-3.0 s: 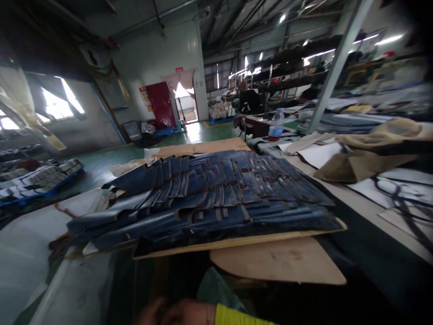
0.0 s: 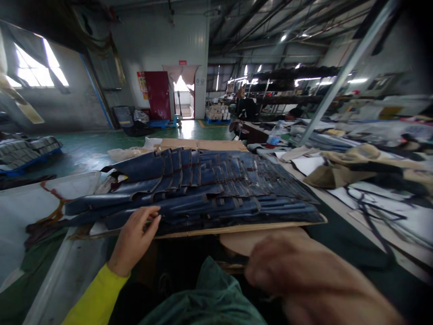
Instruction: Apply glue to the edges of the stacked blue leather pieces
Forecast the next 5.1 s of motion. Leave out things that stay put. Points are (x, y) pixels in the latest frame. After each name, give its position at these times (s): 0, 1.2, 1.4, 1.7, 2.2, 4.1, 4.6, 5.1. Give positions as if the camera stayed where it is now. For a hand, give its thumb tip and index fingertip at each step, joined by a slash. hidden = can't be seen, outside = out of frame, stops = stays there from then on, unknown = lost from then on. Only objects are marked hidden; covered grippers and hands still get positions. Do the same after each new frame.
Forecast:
bunch of blue leather pieces: (169, 181) (169, 181) (173, 179) (173, 177) (175, 179) (159, 164) (164, 159) (191, 157)
left hand: (158, 219)/(159, 211) (231, 207)/(231, 194) (228, 200)/(229, 195) (227, 200)/(228, 198) (218, 218)/(217, 208) (153, 191)/(159, 186) (183, 180)/(182, 176) (225, 201)/(223, 190)
right hand: (264, 280)/(250, 269) (282, 207)/(275, 219) (278, 207)/(272, 215) (267, 206)/(259, 205) (252, 217)/(245, 219) unknown

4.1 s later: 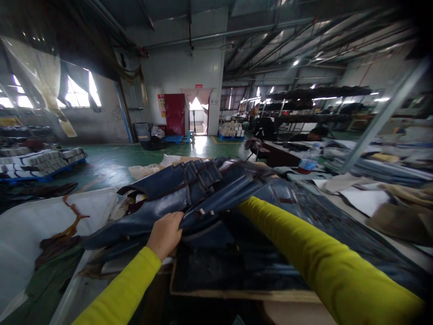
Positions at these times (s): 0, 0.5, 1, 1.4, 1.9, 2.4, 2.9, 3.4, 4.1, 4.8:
bunch of blue leather pieces: (186, 191) (197, 186) (257, 209) stops
blue leather piece with brown stripe: hidden (250, 215) (250, 215) (251, 212) (360, 204) (240, 182) (212, 211) (231, 231) stops
blue leather piece with brown stripe: hidden hidden hidden hidden hidden (334, 223) (334, 223) (334, 223) (302, 206) outside
left hand: (178, 224)/(184, 218) (210, 211)/(208, 204) (271, 250)/(264, 232) (256, 232)/(256, 232) (312, 136)/(300, 130) (194, 104)/(179, 109) (192, 166)/(191, 164) (240, 218)/(243, 209) (282, 222)/(277, 224) outside

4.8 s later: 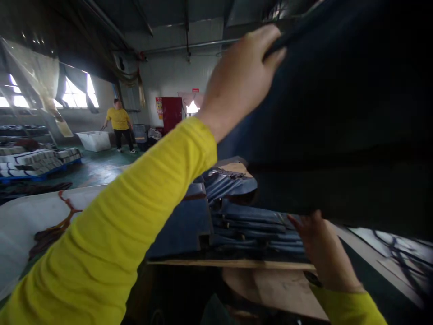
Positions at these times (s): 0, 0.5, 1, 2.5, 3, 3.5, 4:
blue leather piece with brown stripe: (332, 149) (172, 192) (174, 192) (177, 184) (177, 184) hidden hidden
blue leather piece with brown stripe: hidden (245, 200) (245, 200) (325, 159) (244, 136) (163, 198) (172, 200)
left hand: (281, 57)/(270, 63) (168, 136)/(167, 135) (174, 165)/(173, 167) (295, 147)/(287, 151) (189, 53)/(182, 50) (162, 160)/(160, 161) (176, 188)/(176, 187)

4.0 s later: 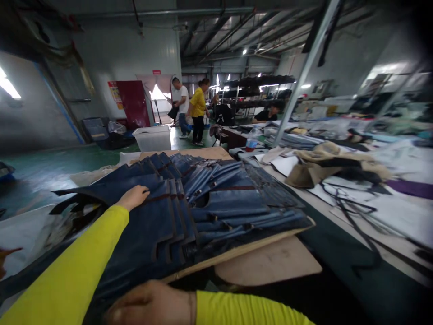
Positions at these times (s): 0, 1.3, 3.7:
blue leather piece with brown stripe: (145, 206) (127, 227) hidden
blue leather piece with brown stripe: (231, 192) (220, 138) hidden
left hand: (149, 189)/(149, 188) outside outside
right hand: (111, 314)/outside (272, 225)/(244, 229) (216, 227)/(205, 243)

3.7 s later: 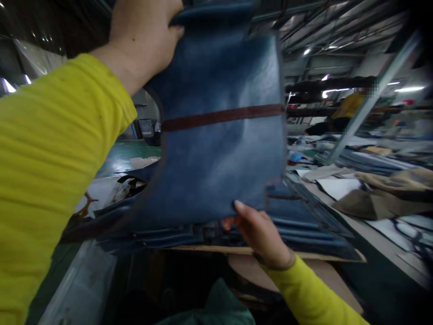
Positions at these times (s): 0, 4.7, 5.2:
blue leather piece with brown stripe: hidden (157, 190) (161, 199)
left hand: (186, 31)/(179, 21) (129, 225)/(126, 222) (135, 227)/(135, 230)
right hand: (235, 205)/(225, 216) (168, 156)/(168, 154) (169, 171)/(172, 168)

